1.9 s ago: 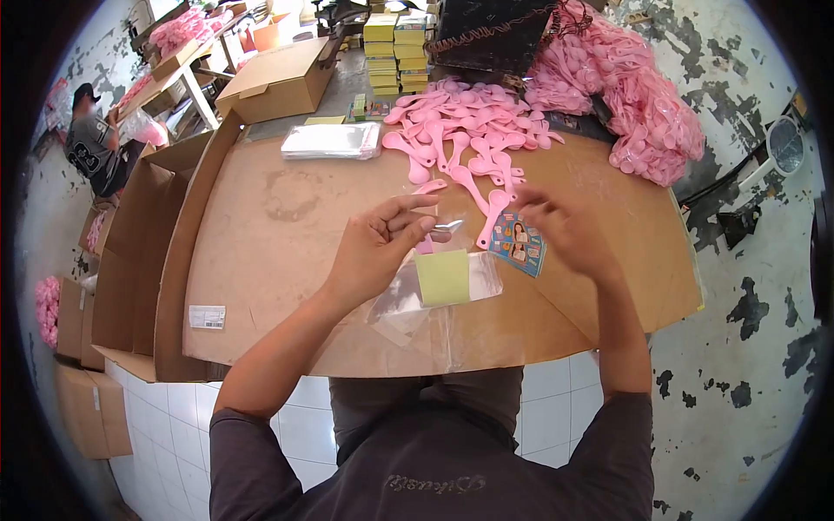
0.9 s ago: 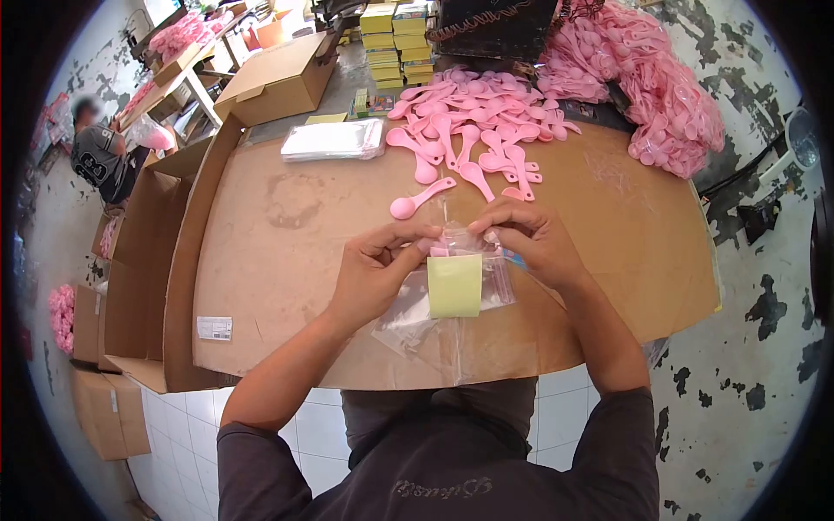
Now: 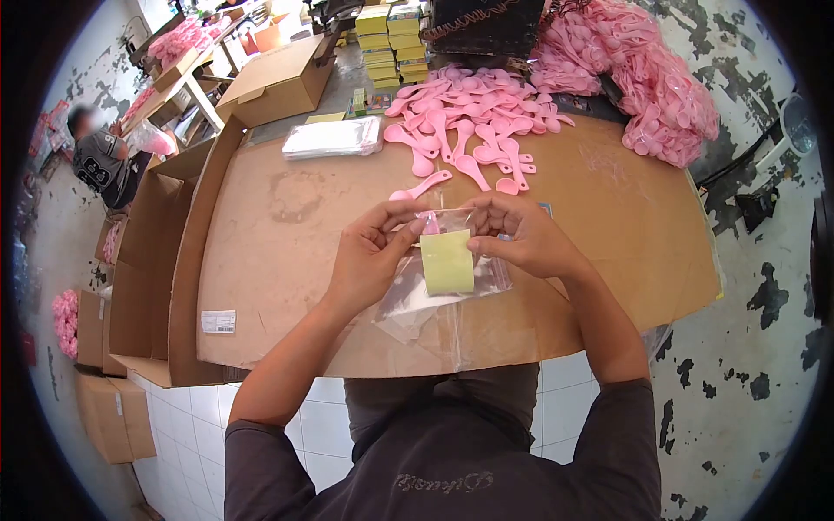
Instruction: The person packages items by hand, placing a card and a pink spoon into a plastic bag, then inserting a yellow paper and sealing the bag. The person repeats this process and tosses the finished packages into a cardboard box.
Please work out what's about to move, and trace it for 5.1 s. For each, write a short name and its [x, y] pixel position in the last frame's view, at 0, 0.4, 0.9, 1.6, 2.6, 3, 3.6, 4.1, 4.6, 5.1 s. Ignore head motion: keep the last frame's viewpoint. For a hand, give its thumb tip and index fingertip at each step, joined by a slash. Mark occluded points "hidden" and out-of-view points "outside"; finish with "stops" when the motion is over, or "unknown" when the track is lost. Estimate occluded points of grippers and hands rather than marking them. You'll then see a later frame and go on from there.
clear packet with yellow-backed card and pink spoon: [446, 257] [214, 239] hidden hidden hidden hidden hidden hidden hidden hidden
clear plastic bag: [417, 284] [417, 284] [447, 274] [444, 270] [431, 276] [430, 269] [423, 268] [427, 267] [432, 282] [421, 289]
blue picture card with yellow back: [515, 236] [515, 236] [531, 234] [531, 228] [429, 264] [434, 251] [397, 271] [405, 275] [408, 286] [380, 304]
pink plastic spoon: [507, 190] [507, 190] [507, 190] [507, 190] hidden hidden [483, 218] [480, 199] [442, 208] [383, 301]
left hand: [423, 223]/[428, 204] [205, 244]/[230, 209] [429, 249]/[421, 229] [423, 238]/[430, 229] [444, 259]/[449, 229] [438, 253]/[440, 203] [426, 234]/[426, 201] [430, 239]/[431, 207] [436, 242]/[443, 218] [429, 241]/[446, 223]
right hand: [471, 245]/[458, 213] [536, 227]/[533, 199] [538, 228]/[541, 210] [542, 225]/[542, 197] [484, 243]/[459, 229] [489, 237]/[465, 222] [495, 224]/[481, 215] [492, 185]/[487, 174] [472, 184]/[467, 145] [453, 228]/[431, 215]

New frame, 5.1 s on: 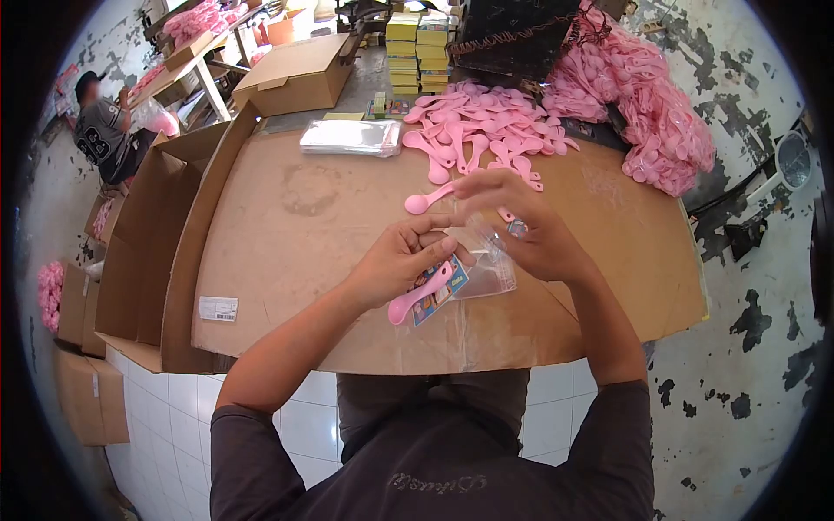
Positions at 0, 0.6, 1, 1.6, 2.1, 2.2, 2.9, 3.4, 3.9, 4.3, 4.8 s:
clear plastic bag: [437, 289] [457, 261] [445, 268] [435, 257] [452, 266] [451, 264] [468, 262] [469, 263] [461, 258] [155, 192] hidden
blue picture card with yellow back: [439, 289] [467, 257] [451, 271] [439, 256] [452, 266] [451, 263] [468, 260] [470, 259] [460, 254] [158, 196] hidden
pink plastic spoon: [420, 293] [451, 278] [430, 298] [436, 284] [448, 298] [447, 298] [465, 295] [466, 297] [462, 294] [150, 190] hidden
clear plastic bag: [485, 277] [485, 277] [485, 277] [485, 277] [485, 277] [485, 277] [485, 277] [485, 277] [485, 277] [485, 277] [469, 271]
left hand: [453, 243]/[467, 228] [460, 241]/[465, 200] [450, 235]/[451, 201] [430, 217]/[441, 197] [440, 220]/[448, 203] [441, 219]/[448, 202] [444, 236]/[456, 225] [449, 239]/[457, 223] [444, 256]/[447, 233] [223, 211]/[254, 183] [446, 246]/[435, 240]
right hand: [481, 232]/[464, 218] [489, 214]/[482, 201] [463, 215]/[464, 203] [601, 190]/[595, 184] [478, 255]/[470, 222] [469, 250]/[462, 220] [500, 233]/[487, 226] [495, 235]/[486, 224] [489, 257]/[476, 231] [545, 241]/[545, 220] [548, 237]/[550, 226]

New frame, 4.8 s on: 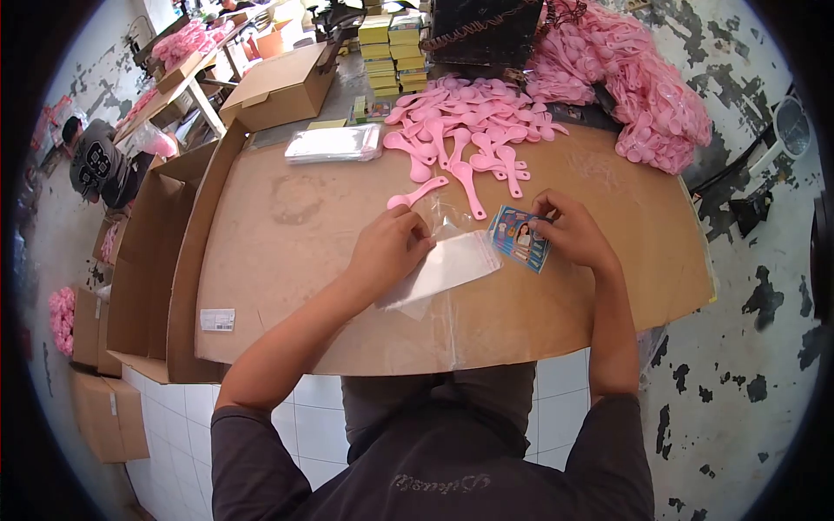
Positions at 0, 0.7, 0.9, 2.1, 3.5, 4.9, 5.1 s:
clear plastic bag: [439, 267] [424, 274] [419, 274] [385, 251] [416, 266] [406, 269] [423, 253]
blue picture card with yellow back: [520, 236] [500, 222] [494, 221] [398, 238] [434, 266] [413, 268] [429, 258]
pink plastic spoon: [416, 194] [416, 194] [416, 194] hidden [442, 252] [416, 302] [424, 302]
left hand: [428, 243]/[417, 238] [439, 246]/[443, 227] [437, 244]/[441, 228] [386, 206]/[386, 195] [419, 263]/[431, 210] [421, 222]/[426, 206] [425, 215]/[430, 209]
right hand: [534, 226]/[536, 215] [509, 215]/[507, 202] [507, 214]/[505, 199] [433, 201]/[419, 186] [452, 229]/[450, 215] [603, 160]/[599, 140] [555, 182]/[548, 153]

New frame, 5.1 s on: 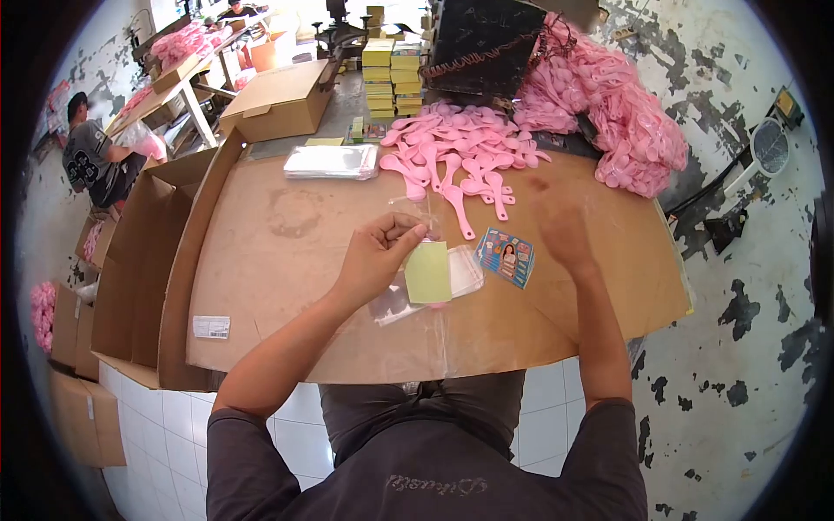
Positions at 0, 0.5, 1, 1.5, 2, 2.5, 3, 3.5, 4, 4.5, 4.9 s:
clear plastic bag: [426, 267] [431, 276] [437, 282] [441, 276] [432, 279] [436, 281] [434, 281] [432, 279] [435, 283] [428, 266] [185, 205]
blue picture card with yellow back: [427, 272] [431, 280] [437, 284] [441, 282] [435, 285] [437, 287] [434, 283] [432, 280] [435, 283] [428, 266] [185, 205]
pink plastic spoon: [422, 313] [439, 313] [444, 315] [450, 308] [450, 311] [452, 312] [445, 311] [440, 311] [442, 315] [439, 301] hidden
left hand: [424, 233]/[428, 228] [420, 246]/[425, 235] [430, 251]/[434, 244] [427, 252]/[429, 242] [416, 259]/[419, 248] [421, 261]/[424, 251] [417, 258]/[422, 249] [409, 257]/[420, 249] [413, 258]/[421, 250] [409, 258]/[412, 246] [276, 240]/[292, 222]
right hand: [540, 207]/[534, 180] [442, 257]/[434, 241] [452, 256]/[444, 247] [451, 255]/[446, 247] [438, 255]/[434, 249] [442, 258]/[438, 252] [449, 253]/[443, 247] [455, 254]/[447, 247] [456, 258]/[447, 249] [462, 255]/[450, 228] [519, 257]/[520, 233]

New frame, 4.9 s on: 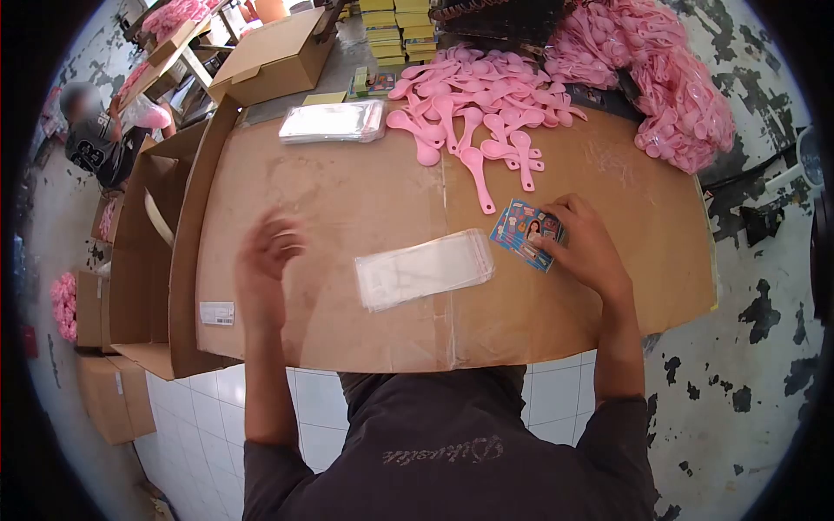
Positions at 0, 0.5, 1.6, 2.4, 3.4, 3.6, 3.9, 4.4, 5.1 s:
clear plastic bag: [425, 270] [434, 269] [410, 254] [424, 271] [409, 276] [415, 281] [414, 285] [409, 287] [397, 300]
blue picture card with yellow back: [526, 233] [528, 227] [475, 217] [446, 245] [420, 267] [422, 280] [422, 287] [417, 285] [398, 301]
pink plastic spoon: [477, 176] [477, 176] [477, 176] [477, 176] [475, 226] [469, 240] [476, 245] [467, 241] [447, 244]
left hand: [261, 237]/[280, 210] [431, 253]/[424, 241] [415, 224]/[424, 220] [443, 260]/[446, 249] [433, 251]/[437, 229] [440, 262]/[445, 247] [443, 270]/[453, 246] [438, 264]/[441, 234] [427, 241]/[426, 231]
right hand: [544, 240]/[548, 212] [536, 238]/[537, 221] [488, 213]/[484, 201] [463, 243]/[459, 220] [503, 223]/[493, 215] [497, 232]/[484, 225] [501, 235]/[482, 228] [487, 229]/[468, 218] [457, 238]/[439, 191]

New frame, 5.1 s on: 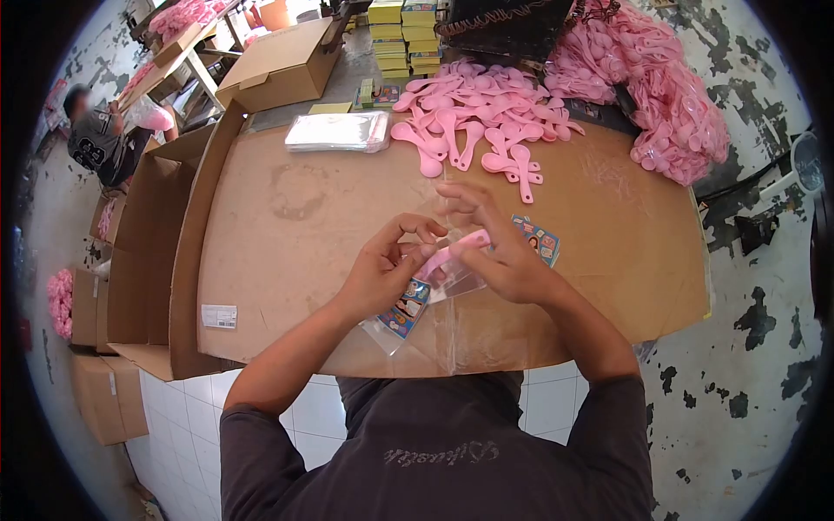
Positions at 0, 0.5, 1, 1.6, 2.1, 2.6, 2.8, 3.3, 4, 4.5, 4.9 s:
clear plastic bag: [407, 302] [405, 302] [411, 301] [421, 275] [422, 279] [429, 295] [426, 291] [432, 287] [441, 296] [430, 278] [442, 268]
blue picture card with yellow back: [403, 306] [406, 312] [410, 309] [430, 265] [430, 275] [432, 297] [425, 297] [432, 289] [441, 306] [430, 285] [441, 274]
pink plastic spoon: [450, 253] [456, 247] [459, 254] [473, 230] [462, 245] [450, 292] [434, 283] [473, 267] [463, 274] [444, 254] [446, 237]
left hand: [431, 249]/[430, 239] [432, 288]/[435, 222] [435, 277]/[443, 240] [438, 258]/[438, 231] [441, 262]/[445, 251] [445, 279]/[457, 271] [433, 270]/[455, 262] [440, 269]/[453, 221] [454, 254]/[455, 221] [437, 241]/[441, 222] [430, 224]/[438, 225]
right hand: [461, 246]/[444, 201] [475, 241]/[467, 235] [476, 246]/[468, 240] [473, 231]/[474, 225] [484, 235]/[469, 222] [499, 261]/[437, 209] [501, 265]/[456, 216] [489, 247]/[480, 233] [471, 235]/[473, 222] [562, 193]/[560, 189] [557, 204]/[551, 174]

